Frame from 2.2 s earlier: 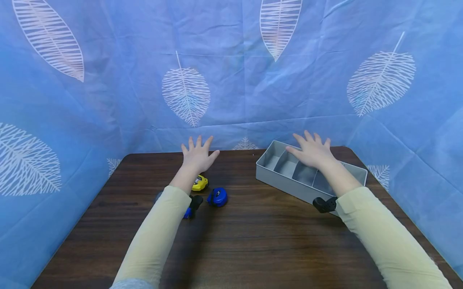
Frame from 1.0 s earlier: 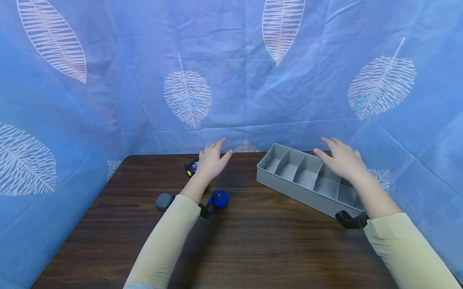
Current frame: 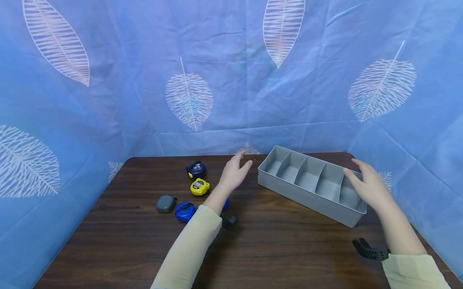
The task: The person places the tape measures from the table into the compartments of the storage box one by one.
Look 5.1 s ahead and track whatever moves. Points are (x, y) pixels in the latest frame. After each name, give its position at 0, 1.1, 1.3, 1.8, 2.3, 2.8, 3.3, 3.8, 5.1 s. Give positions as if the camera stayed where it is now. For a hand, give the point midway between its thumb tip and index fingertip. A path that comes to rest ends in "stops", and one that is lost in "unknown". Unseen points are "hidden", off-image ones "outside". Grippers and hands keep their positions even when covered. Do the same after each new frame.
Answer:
left hand: (254, 154) (263, 161) (266, 162) (269, 164) (268, 165) (267, 166) (268, 168) (268, 171) (264, 186)
right hand: (354, 162) (371, 177) (372, 179) (374, 185) (374, 186) (373, 186) (372, 184) (371, 184) (364, 181)

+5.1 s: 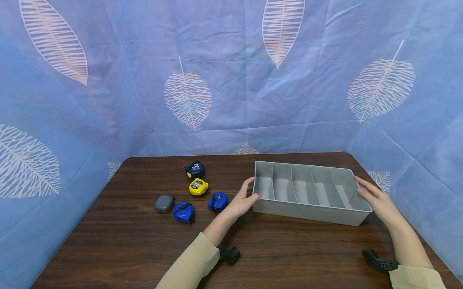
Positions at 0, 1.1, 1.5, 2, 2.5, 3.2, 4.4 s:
gray divided storage box: (307, 192) (296, 196) stops
left hand: (263, 186) (253, 197) (250, 199) (249, 200) (250, 200) (247, 200) (220, 184)
right hand: (363, 181) (349, 183) unknown

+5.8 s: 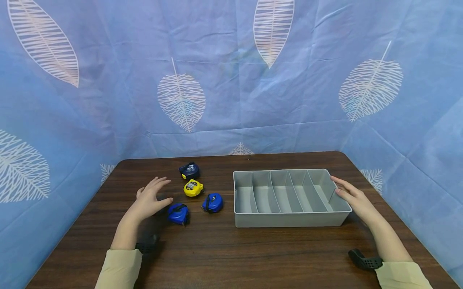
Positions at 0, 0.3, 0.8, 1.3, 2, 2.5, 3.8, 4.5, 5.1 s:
gray tape measure: (159, 204) (159, 204) (159, 204) (159, 204) (158, 205) (158, 205) (154, 197) (155, 193) (161, 191)
left hand: (177, 190) (173, 194) (171, 201) (169, 204) (168, 204) (168, 204) (165, 195) (166, 192) (172, 190)

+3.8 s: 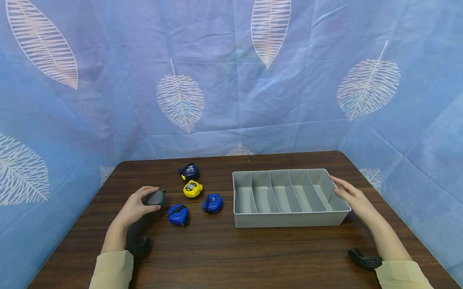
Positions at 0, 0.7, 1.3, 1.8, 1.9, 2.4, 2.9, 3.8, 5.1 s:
gray tape measure: (154, 198) (155, 194) (161, 192) (165, 190) (166, 190) (175, 190) (182, 190) (203, 188) (228, 189)
left hand: (165, 196) (165, 193) (172, 190) (177, 189) (178, 189) (186, 189) (193, 189) (213, 187) (240, 189)

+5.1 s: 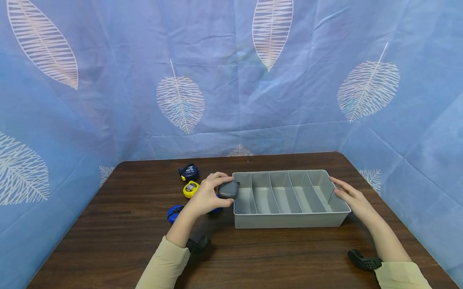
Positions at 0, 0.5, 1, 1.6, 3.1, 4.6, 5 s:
gray tape measure: (228, 190) (233, 194) (238, 199) (242, 202) (243, 204) (247, 211) (244, 212)
left hand: (239, 190) (244, 193) (249, 198) (252, 200) (253, 204) (253, 208) (252, 209)

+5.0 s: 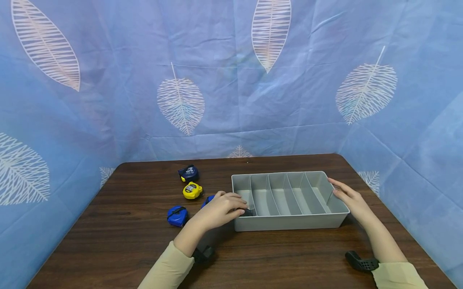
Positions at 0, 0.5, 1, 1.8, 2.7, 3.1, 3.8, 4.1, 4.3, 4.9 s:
left hand: (252, 209) (249, 209) (247, 207) (242, 198) (227, 192) (220, 190) (206, 185) (203, 183) (200, 181) (195, 175)

